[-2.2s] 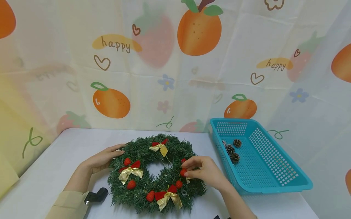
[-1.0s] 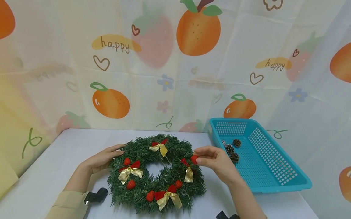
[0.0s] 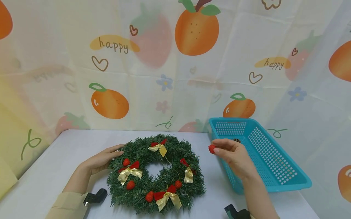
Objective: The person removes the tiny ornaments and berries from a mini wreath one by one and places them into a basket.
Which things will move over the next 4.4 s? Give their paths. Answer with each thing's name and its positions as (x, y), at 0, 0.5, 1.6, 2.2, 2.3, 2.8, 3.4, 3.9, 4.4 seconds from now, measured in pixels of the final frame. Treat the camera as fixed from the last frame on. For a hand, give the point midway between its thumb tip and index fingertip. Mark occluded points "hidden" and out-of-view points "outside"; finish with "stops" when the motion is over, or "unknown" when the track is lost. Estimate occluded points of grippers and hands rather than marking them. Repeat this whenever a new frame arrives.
small red berry ornament: (212, 148) hidden (239, 141) (241, 146) (242, 147) (240, 152) (269, 178) stops
right hand: (210, 146) (221, 141) (236, 140) (236, 144) (236, 144) (234, 148) (235, 148) (236, 146) (235, 144)

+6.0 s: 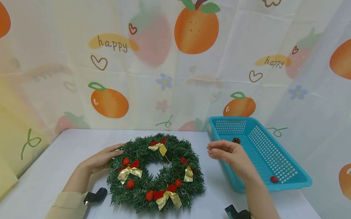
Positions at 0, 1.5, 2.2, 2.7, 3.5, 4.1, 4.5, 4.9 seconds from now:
small red berry ornament: (178, 183) (178, 183) (178, 183) (178, 183) (179, 183) (180, 181) (185, 173) (192, 164)
right hand: (207, 148) (175, 173) (174, 178) (174, 180) (174, 181) (176, 178) (181, 169) (190, 161)

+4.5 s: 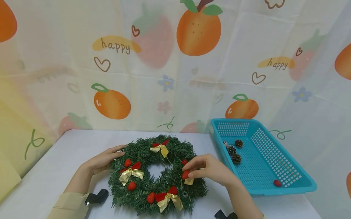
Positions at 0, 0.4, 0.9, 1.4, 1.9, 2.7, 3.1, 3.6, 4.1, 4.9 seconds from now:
small red berry ornament: (186, 175) (194, 166) (207, 156) (225, 149) (236, 146) (254, 147) (272, 144) (270, 147) hidden hidden
right hand: (182, 171) (191, 163) (205, 153) (224, 146) (233, 144) (250, 145) (269, 143) (269, 145) (269, 144) (255, 141)

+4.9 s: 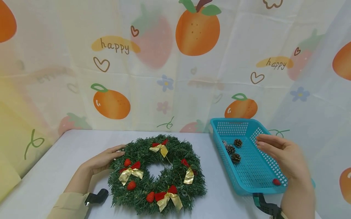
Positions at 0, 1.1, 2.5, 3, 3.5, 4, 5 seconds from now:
right hand: (254, 140) (206, 148) (149, 184) (146, 191) (145, 195) (144, 195) (146, 191)

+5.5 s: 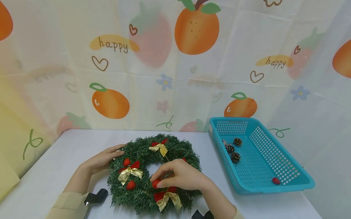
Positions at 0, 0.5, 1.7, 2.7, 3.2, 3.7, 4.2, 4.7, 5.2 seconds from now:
small red berry ornament: (156, 184) (163, 176) (189, 152) (225, 133) (247, 126) (255, 124) (257, 127) (254, 132) (251, 141)
right hand: (152, 183) (158, 175) (186, 149) (223, 132) (244, 125) (252, 123) (254, 125) (248, 130) (248, 135)

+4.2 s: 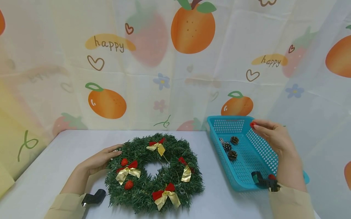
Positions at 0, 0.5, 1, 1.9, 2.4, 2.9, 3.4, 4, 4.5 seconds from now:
small red berry ornament: (253, 125) (250, 130) (248, 139) (236, 153) stops
right hand: (250, 123) (244, 128) (244, 133) (244, 129) (246, 123) (241, 118) (232, 114) (214, 114) (195, 119)

